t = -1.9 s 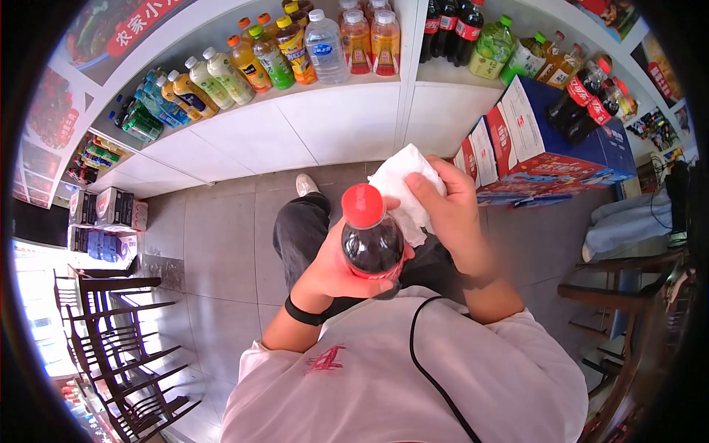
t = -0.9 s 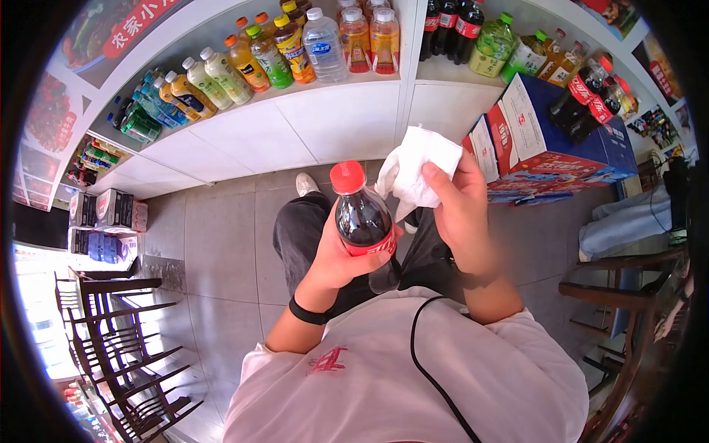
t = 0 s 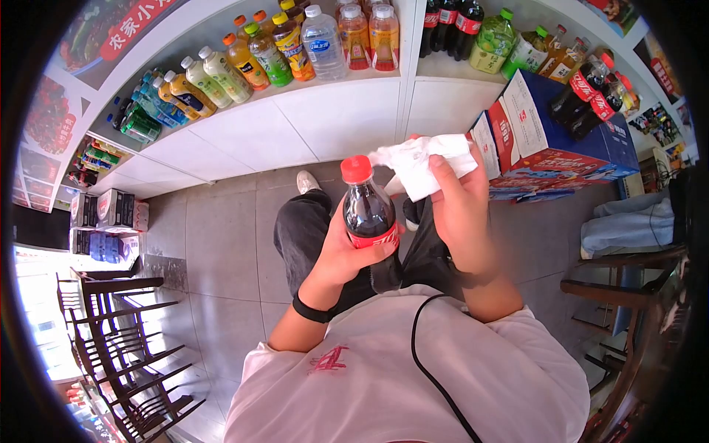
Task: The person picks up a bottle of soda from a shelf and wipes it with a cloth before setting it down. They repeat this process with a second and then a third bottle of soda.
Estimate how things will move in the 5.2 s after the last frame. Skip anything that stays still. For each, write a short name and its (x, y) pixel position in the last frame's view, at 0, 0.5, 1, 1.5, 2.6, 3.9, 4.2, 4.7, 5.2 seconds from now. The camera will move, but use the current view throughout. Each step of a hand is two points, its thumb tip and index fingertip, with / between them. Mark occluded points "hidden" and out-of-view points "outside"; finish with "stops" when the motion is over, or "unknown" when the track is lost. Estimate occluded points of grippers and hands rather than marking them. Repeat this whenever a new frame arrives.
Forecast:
red-capped cola bottle: (372, 221) (374, 223) (374, 223) (392, 233) (377, 219) (397, 216) (390, 210) (382, 211) (377, 199)
white wiping cloth: (427, 163) (389, 198) (391, 207) (422, 194) (389, 200) (446, 169) (423, 169) (390, 177) (367, 210)
left hand: (394, 247)/(382, 192) (401, 246)/(386, 195) (406, 246)/(379, 197) (415, 265)/(399, 210) (404, 240)/(382, 196) (410, 263)/(402, 209) (412, 247)/(392, 204) (408, 242)/(383, 199) (398, 236)/(377, 200)
right hand: (433, 157)/(437, 142) (393, 201)/(401, 190) (390, 201)/(370, 173) (436, 171)/(394, 163) (375, 209)/(362, 168) (463, 158)/(459, 152) (413, 181)/(425, 173) (402, 200)/(398, 186) (380, 238)/(372, 222)

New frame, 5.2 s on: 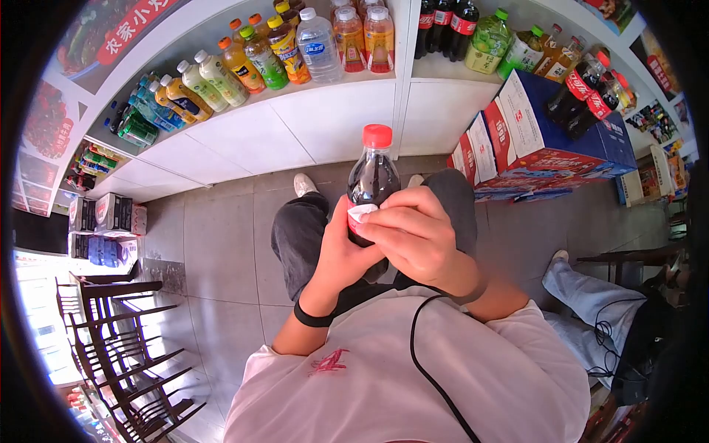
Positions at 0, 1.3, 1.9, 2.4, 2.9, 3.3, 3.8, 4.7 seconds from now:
red-capped cola bottle: (372, 202) (374, 200) (350, 186) (361, 192) (331, 179) (326, 176) (342, 176) (355, 200)
white wiping cloth: (362, 213) (369, 206) (339, 259) (341, 200) (346, 267) (361, 264) (374, 226) (374, 206)
left hand: (394, 238)/(373, 202) (385, 238)/(375, 198) (287, 203)/(354, 181) (296, 209)/(350, 179) (290, 189)/(345, 175) (299, 186)/(346, 173) (303, 192)/(356, 178) (340, 205)/(359, 175)
right hand: (376, 240)/(367, 225) (377, 235)/(375, 219) (361, 277)/(341, 271) (362, 228)/(343, 211) (367, 283)/(345, 278) (380, 281)/(356, 273) (391, 253)/(377, 229) (386, 226)/(381, 199)

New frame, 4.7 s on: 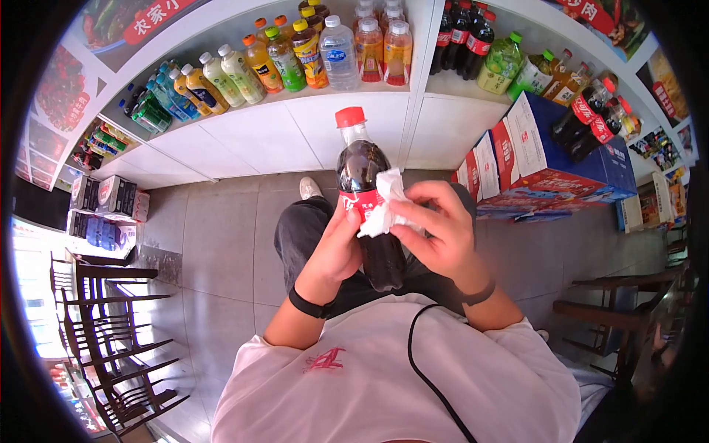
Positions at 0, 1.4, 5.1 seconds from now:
red-capped cola bottle: (367, 202) (370, 188) (621, 135)
white wiping cloth: (385, 207) (371, 209) hidden
left hand: (353, 204)/(372, 179) (352, 186)/(368, 168) unknown
right hand: (395, 228)/(393, 201) (390, 232)/(382, 219) unknown

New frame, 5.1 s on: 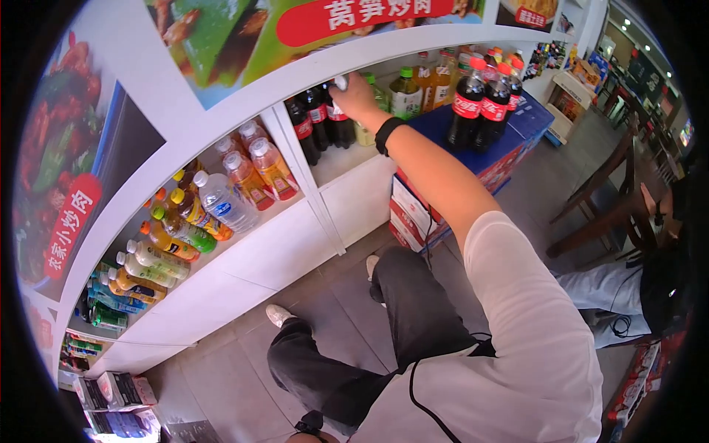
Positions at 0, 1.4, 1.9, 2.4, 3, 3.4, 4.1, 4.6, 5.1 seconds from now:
red-capped cola bottle: hidden (372, 369) (370, 371) (330, 364) (335, 368) (344, 368) (342, 370) (327, 356) (288, 367)
white wiping cloth: hidden (362, 366) (359, 354) (337, 388) (350, 394) (339, 371) (361, 365) (338, 372) (354, 388)

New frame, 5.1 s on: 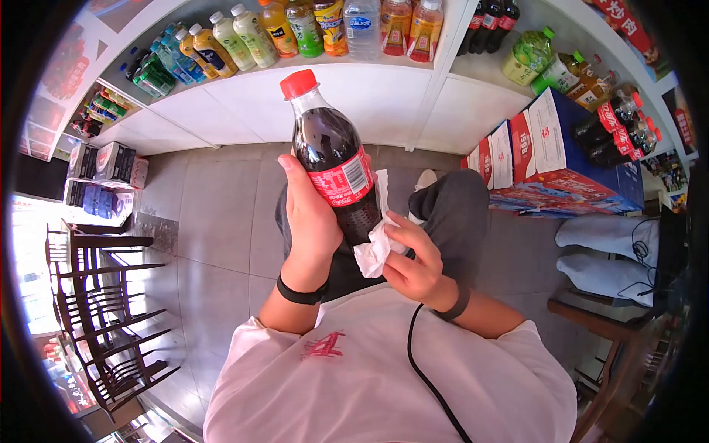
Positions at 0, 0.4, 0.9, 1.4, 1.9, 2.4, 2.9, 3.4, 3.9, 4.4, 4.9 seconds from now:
red-capped cola bottle: (338, 177) (376, 170) (375, 188) (402, 198) (335, 151) (341, 159) (357, 193) (368, 188) (310, 154) (303, 169) (337, 169)
white wiping cloth: (377, 248) (425, 201) (422, 218) (426, 143) (383, 226) (409, 215) (415, 232) (454, 163) (368, 236) (377, 216) (411, 202)
left hand: (274, 157)/(344, 142) (319, 157)/(368, 137) (351, 219)/(380, 156) (384, 199)/(397, 155) (292, 158)/(346, 141) (270, 158)/(350, 124) (290, 201)/(389, 167) (347, 196)/(372, 147) (274, 156)/(304, 122) (283, 201)/(303, 127) (352, 182)/(329, 136)
right hand: (378, 258)/(383, 250) (425, 221)/(419, 199) (420, 217)/(415, 198) (429, 190)/(429, 145) (381, 245)/(378, 232) (405, 251)/(399, 217) (412, 220)/(398, 201) (458, 176)/(457, 145) (384, 243)/(374, 223) (412, 195)/(361, 191) (415, 217)/(406, 208)

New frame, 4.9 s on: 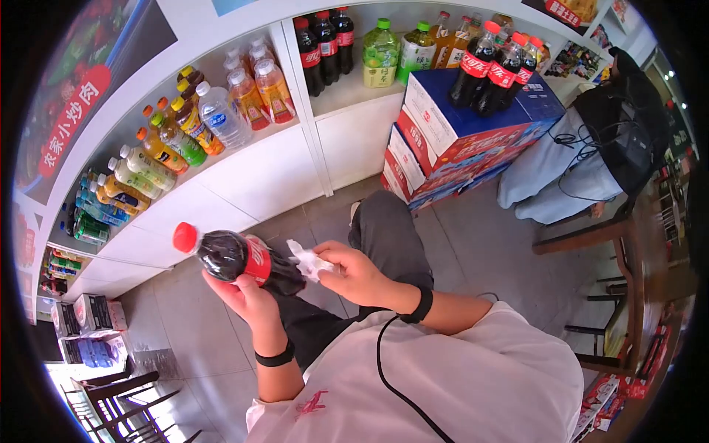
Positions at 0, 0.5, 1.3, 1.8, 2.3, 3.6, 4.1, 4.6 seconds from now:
red-capped cola bottle: (248, 260) (313, 240) (557, 96) (535, 72) (529, 62) (529, 62) (529, 62) hidden
red-capped cola bottle: (310, 59) (310, 59) (310, 59) (310, 59) (310, 59) (347, 111) (281, 271) (253, 265)
white wiping cloth: (310, 261) (345, 266) (549, 110) (535, 95) (540, 119) (370, 106) (302, 229) (240, 314)
left hand: (239, 278)/(215, 246) (323, 265)/(288, 220) (260, 271)/(254, 269) (259, 264)/(254, 265) (257, 264)/(252, 265) (257, 257)/(255, 257) (293, 292)/(272, 251) (230, 290)/(244, 262)
right hand: (318, 272)/(310, 267) (324, 277)/(320, 226) (538, 95)/(549, 98) (523, 86)/(527, 83) (535, 106)/(540, 103) (352, 90)/(356, 67) (296, 218)/(288, 193) (271, 332)/(246, 312)

